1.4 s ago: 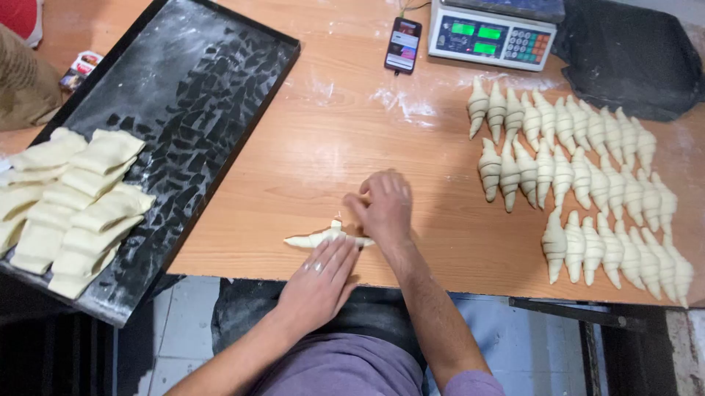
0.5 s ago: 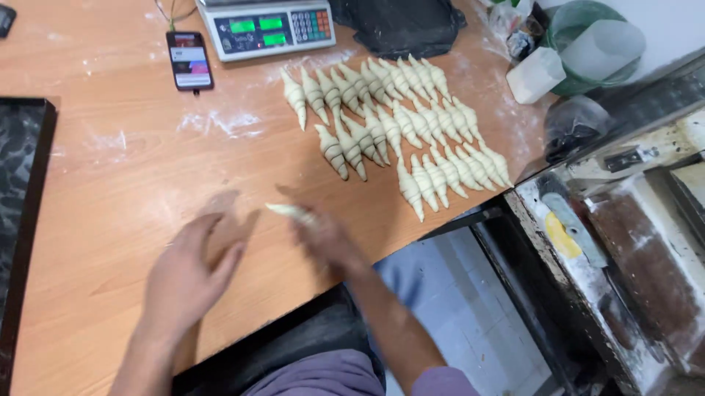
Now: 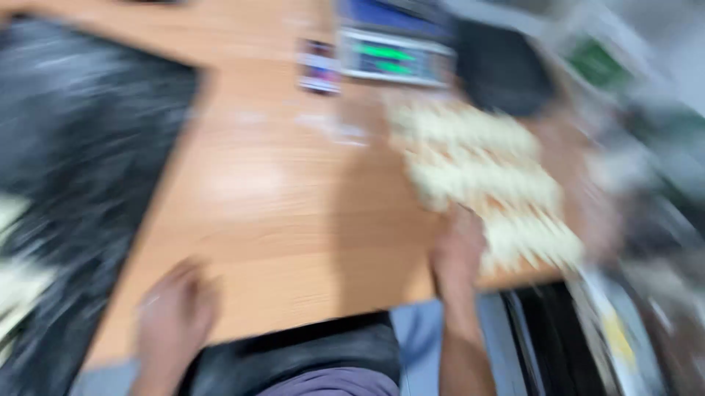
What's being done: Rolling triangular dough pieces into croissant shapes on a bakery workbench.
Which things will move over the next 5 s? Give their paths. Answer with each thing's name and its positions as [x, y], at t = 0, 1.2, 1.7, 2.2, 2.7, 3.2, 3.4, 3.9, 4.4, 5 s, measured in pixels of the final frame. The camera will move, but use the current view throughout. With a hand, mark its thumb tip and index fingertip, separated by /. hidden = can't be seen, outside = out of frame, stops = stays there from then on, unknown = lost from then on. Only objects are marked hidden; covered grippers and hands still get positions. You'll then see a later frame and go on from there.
pale croissant dough piece: hidden outside [112, 219] [249, 281] [294, 268] [291, 318] [288, 308] [273, 271] [289, 260] [379, 329]
left hand: [210, 287]/[196, 271] [176, 308]/[174, 300] [65, 259]/[133, 229] [236, 274]/[261, 255] [261, 260]/[267, 251] [325, 268]/[291, 242] [308, 270]/[297, 254] [228, 188]/[206, 212] [246, 233]/[256, 215] [379, 323]/[370, 279]
right hand: [448, 221]/[455, 208] outside [135, 195]/[130, 159] [253, 306]/[254, 294] [375, 243]/[372, 231] [299, 294]/[282, 274] [295, 298]/[283, 296] [352, 311]/[345, 323] [393, 260]/[389, 251] [419, 288]/[422, 256]

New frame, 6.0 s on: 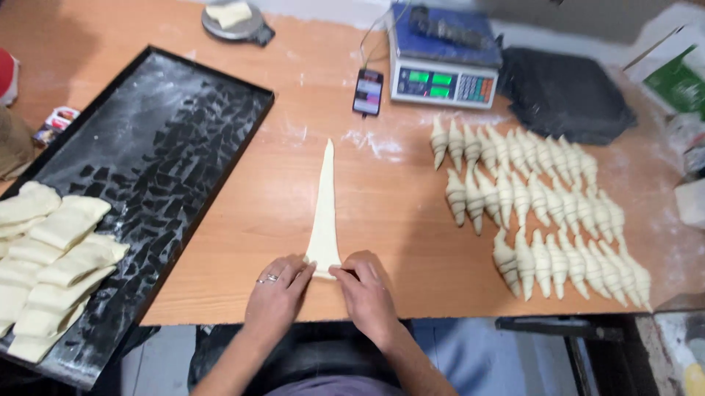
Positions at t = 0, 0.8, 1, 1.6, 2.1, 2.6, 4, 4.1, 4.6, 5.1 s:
pale croissant dough piece: [324, 233] [324, 243] [323, 248] [325, 262] [327, 237] [323, 258] [338, 276] [322, 277] [328, 227] [384, 234]
left hand: [305, 281]/[311, 260] [319, 291]/[317, 275] [316, 307]/[310, 273] [311, 279]/[312, 257] [327, 252]/[317, 215] [323, 297]/[310, 254] [319, 299]/[320, 272] [330, 318]/[340, 294] [353, 192]/[335, 189] [371, 210]/[365, 186]
right hand: [338, 282]/[331, 268] [335, 283]/[336, 265] [326, 308]/[338, 264] [337, 280]/[339, 259] [329, 252]/[342, 219] [319, 294]/[333, 248] [324, 255]/[336, 242] [322, 248]/[337, 235] [390, 257]/[397, 258] [383, 211]/[373, 207]

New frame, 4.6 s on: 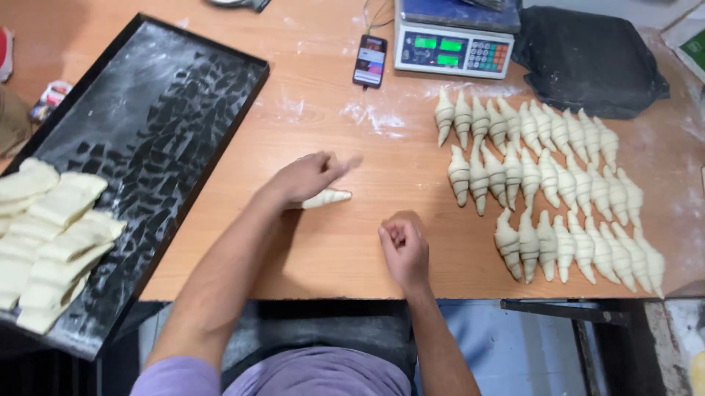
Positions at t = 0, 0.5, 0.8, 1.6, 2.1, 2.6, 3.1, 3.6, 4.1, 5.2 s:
pale croissant dough piece: [319, 198] [378, 206] [422, 90] [432, 111] stops
pale croissant dough piece: [68, 199] hidden hidden [61, 203] [119, 142] [218, 212] [287, 228] [327, 216] [262, 213] [325, 227]
left hand: [344, 161]/[327, 159] [361, 180]/[356, 156] [266, 216]/[261, 188] [184, 257]/[182, 253] [182, 243]/[190, 242] [154, 219]/[196, 195] [240, 233]/[265, 226] [324, 231]/[308, 228] [196, 141]/[181, 150] [297, 247]/[319, 203]
right hand: [382, 229]/[390, 231] [376, 182]/[367, 178] [412, 92]/[431, 81] [40, 219]/[21, 205] [103, 126]/[105, 125] [199, 214]/[179, 199] [313, 209]/[311, 202] [314, 261]/[303, 223] [361, 265]/[360, 274] [328, 263]/[339, 225]

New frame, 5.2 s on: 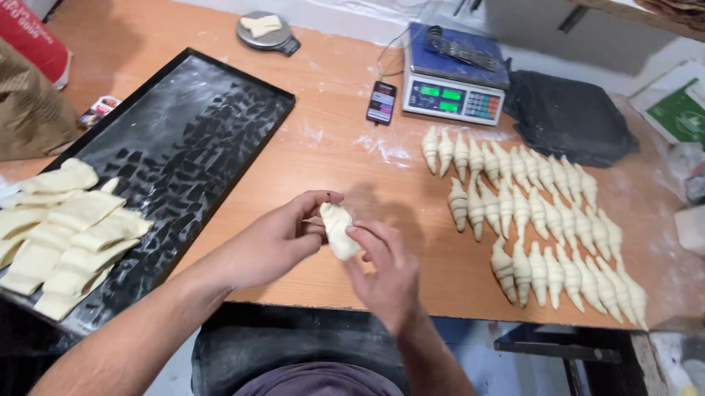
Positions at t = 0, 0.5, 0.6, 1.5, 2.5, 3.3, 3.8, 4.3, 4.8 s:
pale croissant dough piece: [339, 231] [375, 235] [369, 219] [335, 207] [336, 213] [335, 227] [335, 246] [337, 229] [337, 226]
left hand: [322, 237]/[342, 202] [384, 183]/[390, 154] [373, 153]/[383, 126] [311, 265]/[318, 238] [331, 270]/[324, 229] [333, 248]/[323, 209] [323, 293]/[324, 264] [329, 246]/[327, 222] [331, 249]/[326, 210]
right hand: [343, 259]/[356, 224] [425, 180]/[423, 146] [411, 152]/[404, 130] [352, 260]/[348, 245] [329, 268]/[344, 231] [331, 250]/[351, 214] [342, 282]/[344, 253] [338, 250]/[345, 227] [328, 246]/[350, 209]

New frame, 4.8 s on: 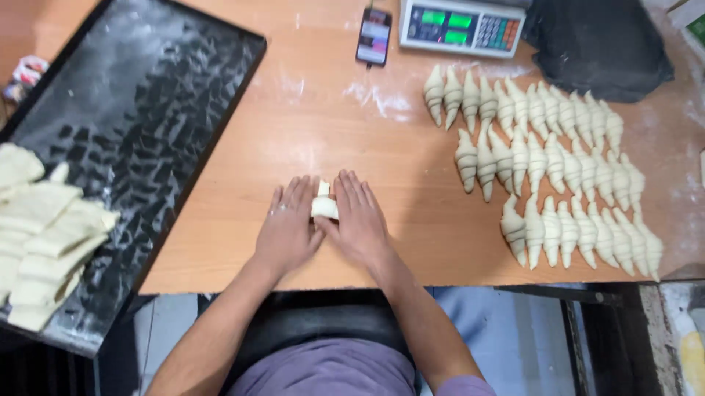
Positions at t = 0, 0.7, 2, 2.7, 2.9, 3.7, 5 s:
pale croissant dough piece: [324, 207] [319, 239] [448, 142] [449, 155] stops
pale croissant dough piece: [39, 206] [39, 206] hidden outside [10, 204] [189, 190] [323, 235]
left hand: [321, 225]/[311, 182] [339, 285]/[340, 249] [247, 233]/[238, 212] [209, 259]/[207, 242] [211, 263]/[210, 247] [135, 202]/[199, 173] [300, 232]/[321, 227]
right hand: [318, 223]/[339, 178] [318, 207]/[339, 191] [453, 156]/[463, 147] outside [2, 215]/[30, 190] [182, 160]/[176, 134] [360, 218]/[353, 210]

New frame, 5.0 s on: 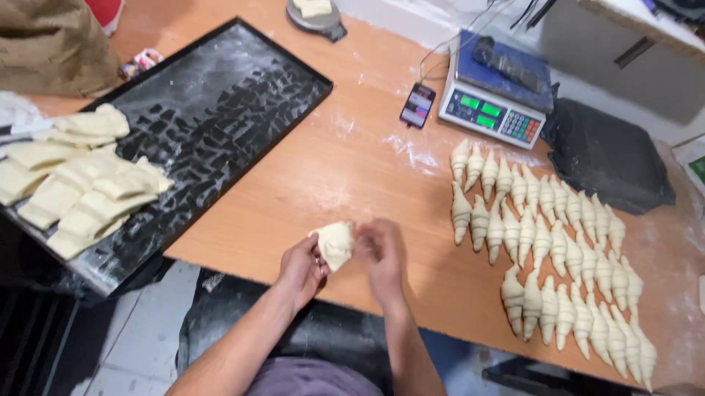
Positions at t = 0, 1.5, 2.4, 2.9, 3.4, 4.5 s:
pale croissant dough piece: [335, 243] [342, 245] [312, 211] [297, 212] [391, 244] [354, 211]
left hand: [315, 235]/[334, 236] [335, 244]/[337, 231] [296, 105]/[275, 135] [294, 182]/[297, 161] [382, 239]/[383, 211] [326, 249]/[339, 241]
right hand: [373, 232]/[369, 225] [394, 232]/[399, 223] [368, 265]/[364, 276] [413, 253]/[417, 240] [425, 245]/[434, 215] [357, 258]/[356, 248]

